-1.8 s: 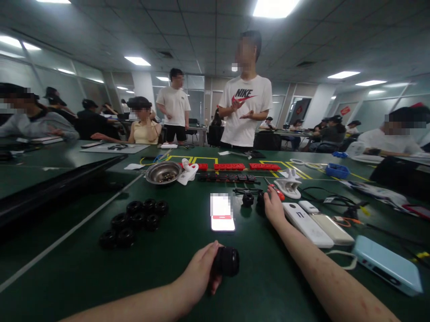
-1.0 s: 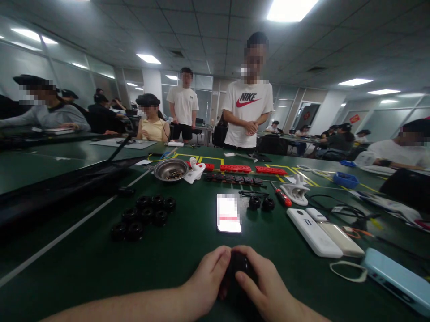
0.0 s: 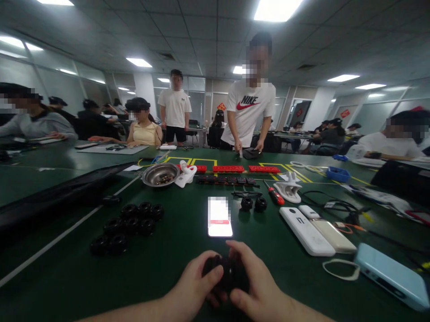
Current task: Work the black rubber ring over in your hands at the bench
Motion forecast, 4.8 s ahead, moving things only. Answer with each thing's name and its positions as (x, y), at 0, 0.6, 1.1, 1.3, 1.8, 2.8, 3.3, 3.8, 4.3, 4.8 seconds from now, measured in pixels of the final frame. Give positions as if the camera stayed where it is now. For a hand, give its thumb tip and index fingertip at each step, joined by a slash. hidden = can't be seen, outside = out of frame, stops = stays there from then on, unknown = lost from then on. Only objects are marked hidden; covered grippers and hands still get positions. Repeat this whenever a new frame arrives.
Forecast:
left hand: (224, 267)/(225, 265) (220, 257)/(222, 259) (219, 254)/(221, 259) (219, 256)/(220, 259) (218, 253)/(220, 259) (218, 252)/(222, 256) (223, 257)/(221, 256) (221, 257)/(219, 256) (221, 254)/(220, 254) (219, 252)/(219, 253)
right hand: (228, 297)/(224, 250) (224, 288)/(224, 254) (227, 295)/(226, 248) (225, 289)/(224, 258) (222, 295)/(225, 252) (226, 282)/(219, 253) (224, 283)/(222, 259) (223, 289)/(222, 251) (226, 285)/(223, 252) (227, 285)/(218, 256)

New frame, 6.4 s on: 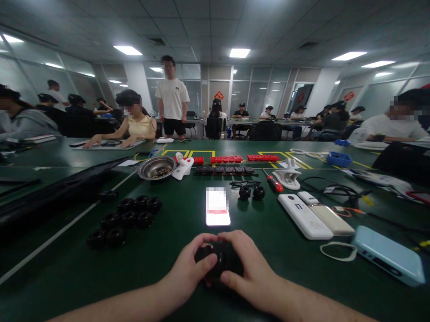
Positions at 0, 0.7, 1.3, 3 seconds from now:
left hand: (218, 252)/(217, 242) (220, 253)/(214, 238) (220, 260)/(219, 245) (202, 280)/(218, 257)
right hand: (220, 277)/(220, 239) (220, 266)/(223, 248) (226, 268)/(225, 243) (308, 191)/(312, 195)

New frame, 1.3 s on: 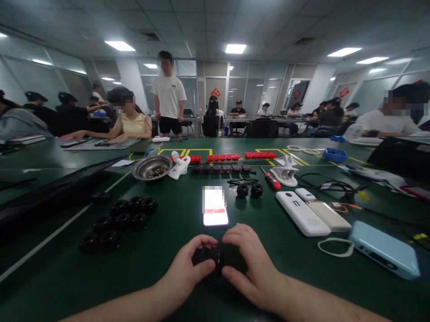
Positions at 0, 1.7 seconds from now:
left hand: (218, 262)/(216, 245) (199, 283)/(216, 258)
right hand: (224, 270)/(222, 245) (306, 188)/(309, 192)

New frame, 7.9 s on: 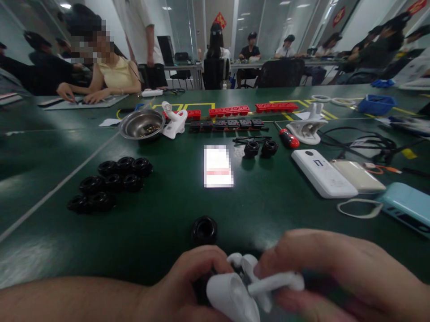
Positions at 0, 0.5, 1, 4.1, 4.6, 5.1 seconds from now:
white earbud charging case: (235, 291) (234, 286) (234, 296) (274, 180) (350, 173) (342, 179)
orange charging cable: (380, 169) (380, 169) (380, 169) (380, 169) (380, 169) (391, 171)

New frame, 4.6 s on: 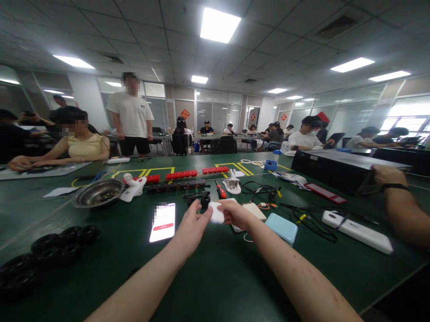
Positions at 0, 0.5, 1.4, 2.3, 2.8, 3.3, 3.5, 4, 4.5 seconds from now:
white earbud charging case: (216, 213) (229, 216) (236, 192) hidden hidden (245, 195) stops
orange charging cable: (265, 207) (267, 206) (251, 196) stops
left hand: (211, 209)/(205, 202) (227, 212)/(227, 212) (234, 191)/(236, 191) unknown
right hand: (214, 205)/(213, 211) (269, 194)/(270, 194) (248, 196)/(247, 195) (251, 195)/(250, 194) (251, 198)/(251, 198) (251, 198)/(252, 198) (251, 198)/(251, 198) (251, 194)/(252, 192) (255, 192)/(257, 190)

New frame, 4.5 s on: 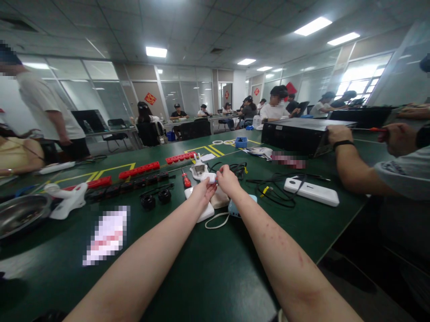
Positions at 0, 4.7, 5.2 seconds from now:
black rubber ring: (50, 318) (66, 316) (43, 302)
white earbud charging case: (210, 178) (149, 220) (149, 220)
orange charging cable: (217, 179) (185, 211) (185, 211)
right hand: (217, 174)/(219, 172) outside outside/(7, 311)

